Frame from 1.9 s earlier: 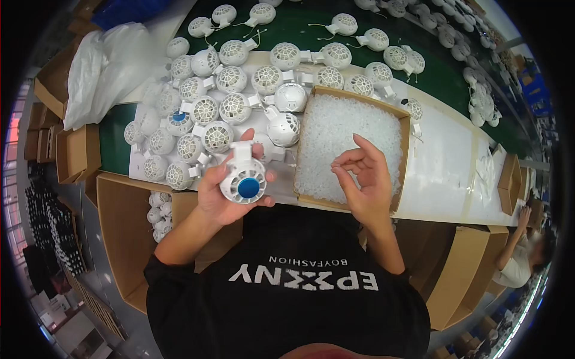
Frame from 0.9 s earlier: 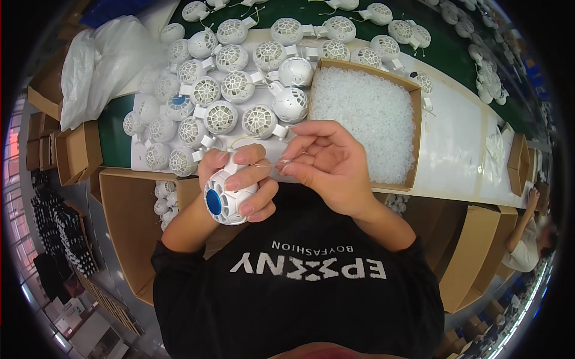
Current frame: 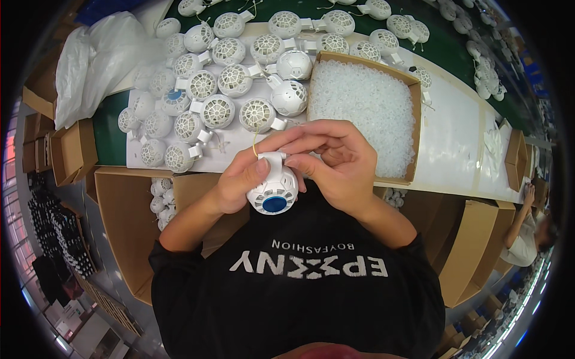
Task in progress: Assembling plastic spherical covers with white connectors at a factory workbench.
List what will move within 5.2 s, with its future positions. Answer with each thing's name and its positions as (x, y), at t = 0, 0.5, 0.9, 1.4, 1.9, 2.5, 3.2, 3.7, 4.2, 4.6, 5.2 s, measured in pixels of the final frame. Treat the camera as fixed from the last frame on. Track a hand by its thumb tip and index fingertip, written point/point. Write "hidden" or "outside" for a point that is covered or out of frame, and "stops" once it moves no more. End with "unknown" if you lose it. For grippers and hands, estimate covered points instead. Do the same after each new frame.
white spherical cover with blue cap: (272, 189) (269, 198) (271, 200) (290, 182) (273, 182) (296, 175) (291, 174) (287, 170) (257, 156) (260, 158) (257, 154)
left hand: (266, 164)/(296, 126) (261, 157)/(312, 132) (263, 149)/(301, 115) (266, 152)/(294, 114) (263, 141)/(300, 153) (311, 154)/(320, 157) (307, 161)/(314, 163) (300, 161)/(303, 161) (261, 138)/(264, 135) (269, 144)/(268, 139) (266, 141)/(266, 134)
right hand: (293, 162)/(299, 125) (298, 164)/(301, 128) (294, 167)/(284, 136) (351, 138)/(346, 117) (356, 137)/(349, 112) (361, 137)/(356, 109) (353, 131)/(339, 103) (359, 136)/(358, 108) (313, 159)/(322, 116) (295, 154)/(310, 126) (289, 156)/(292, 137)

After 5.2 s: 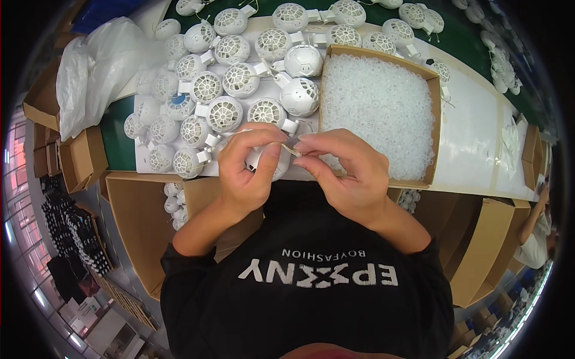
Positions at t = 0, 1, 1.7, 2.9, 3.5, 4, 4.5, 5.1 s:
white spherical cover with blue cap: (267, 160) (282, 194) hidden hidden hidden hidden hidden hidden
white spherical cover with blue cap: (168, 29) (168, 29) (168, 29) (195, 84) (279, 152) (279, 155) (297, 163) (301, 170)
left hand: (277, 145)/(276, 138) (307, 199)/(303, 135) (148, 199)/(139, 176) (162, 69)/(191, 46) (291, 152)/(292, 127) (304, 160)/(300, 132) (301, 158)/(308, 104) (308, 155)/(312, 112)
right hand: (301, 162)/(304, 143) (302, 167)/(283, 146) (374, 131)/(366, 112) (372, 130)/(375, 99) (352, 156)/(371, 101) (336, 162)/(339, 132) (319, 160)/(334, 124) (328, 146)/(316, 131)

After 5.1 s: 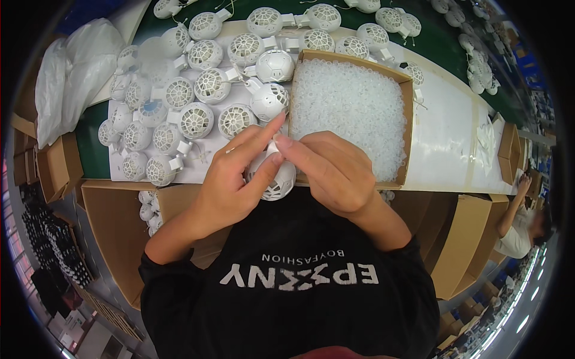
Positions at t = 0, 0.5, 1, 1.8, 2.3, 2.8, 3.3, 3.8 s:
white spherical cover with blue cap: (271, 176) (263, 176) (255, 176) (211, 204) (221, 214) (231, 215) (260, 187) (270, 205)
left hand: (277, 160)/(281, 117) (288, 201)/(296, 133) (247, 149)/(252, 105) (189, 152)/(217, 155) (201, 166)/(230, 187) (210, 172)/(248, 189) (246, 154)/(266, 121) (264, 210)/(265, 144)
right hand: (296, 152)/(284, 138) (343, 126)/(345, 114) (351, 124)/(352, 118) (302, 163)/(300, 152) (286, 170)/(296, 130) (283, 178)/(294, 131) (298, 171)/(308, 142) (285, 188)/(290, 154)

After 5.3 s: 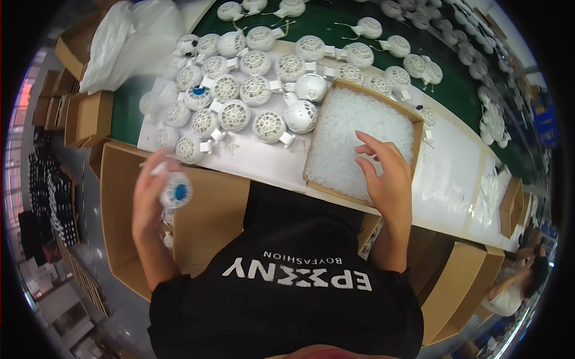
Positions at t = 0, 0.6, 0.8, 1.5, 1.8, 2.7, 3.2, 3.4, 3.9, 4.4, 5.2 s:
white spherical cover with blue cap: (261, 39) (261, 39) (262, 38) (274, 133) (284, 154) (309, 181) (301, 195) (297, 196) (304, 195) (281, 172) (282, 157)
left hand: (163, 175)/(167, 150) (241, 67)/(244, 45) (268, 47)/(270, 29) (278, 125)/(289, 109) (291, 148)/(296, 143) (309, 207)/(328, 123) (294, 187)/(324, 123) (288, 161)/(327, 130) (302, 157)/(331, 124) (273, 146)/(298, 113) (262, 119)/(294, 120)
right hand: (358, 164)/(357, 138) (365, 159)/(363, 141) (362, 161)/(365, 141) (362, 167)/(366, 154) (337, 166)/(350, 140) (318, 178)/(331, 150) (314, 183)/(326, 147) (316, 180)/(331, 142) (319, 178)/(325, 133) (350, 162)/(346, 148) (346, 165)/(342, 137)

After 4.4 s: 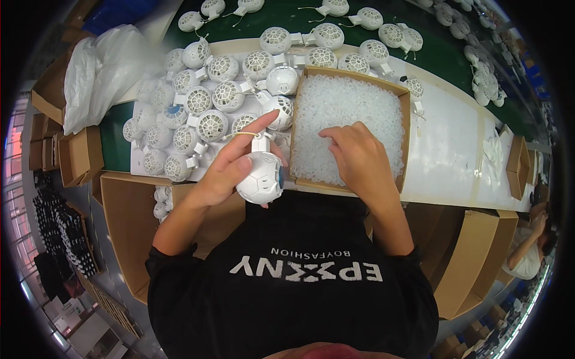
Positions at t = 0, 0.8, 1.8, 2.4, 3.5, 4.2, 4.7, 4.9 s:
white spherical cover with blue cap: (260, 178) (259, 162) (271, 154) (283, 164) (208, 192) hidden hidden hidden
white spherical cover with blue cap: (132, 130) (132, 130) (132, 130) (132, 130) (132, 130) (131, 131) (104, 148) (93, 165)
left hand: (246, 153)/(270, 111) (232, 127)/(267, 120) (286, 149)/(283, 143) (295, 169)/(296, 124) (226, 188)/(226, 156) (134, 146)/(132, 127) (95, 151)/(99, 144) (81, 166)/(89, 154)
right hand: (338, 149)/(330, 136) (331, 154)/(321, 127) (321, 153)/(334, 109) (305, 161)/(297, 135) (316, 163)/(300, 134) (346, 153)/(332, 134) (346, 156)/(333, 134) (348, 150)/(341, 127)

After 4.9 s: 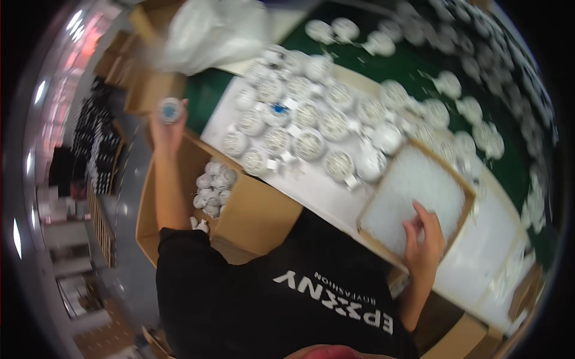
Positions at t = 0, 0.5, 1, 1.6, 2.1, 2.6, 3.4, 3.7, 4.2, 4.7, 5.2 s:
white spherical cover with blue cap: (170, 110) (241, 99) (363, 218) (378, 225) (372, 220) (371, 232) (368, 238) (369, 229) (357, 229) (363, 232) (359, 210)
left hand: (155, 104)/(168, 98) (219, 75)/(235, 81) (363, 196)/(360, 208) (369, 219)/(373, 223) (370, 214)/(381, 206) (370, 233)/(392, 199) (357, 209)/(394, 214) (359, 189)/(393, 192) (345, 197)/(379, 213) (355, 216)/(379, 212) (352, 192)/(367, 178)
right hand: (409, 223)/(414, 203) (412, 226)/(420, 205) (395, 223)/(403, 202) (400, 221)/(428, 192) (385, 227)/(405, 204) (376, 227)/(398, 200) (406, 224)/(416, 199) (397, 223)/(398, 208) (406, 220)/(411, 208) (400, 223)/(403, 210) (385, 224)/(394, 215)

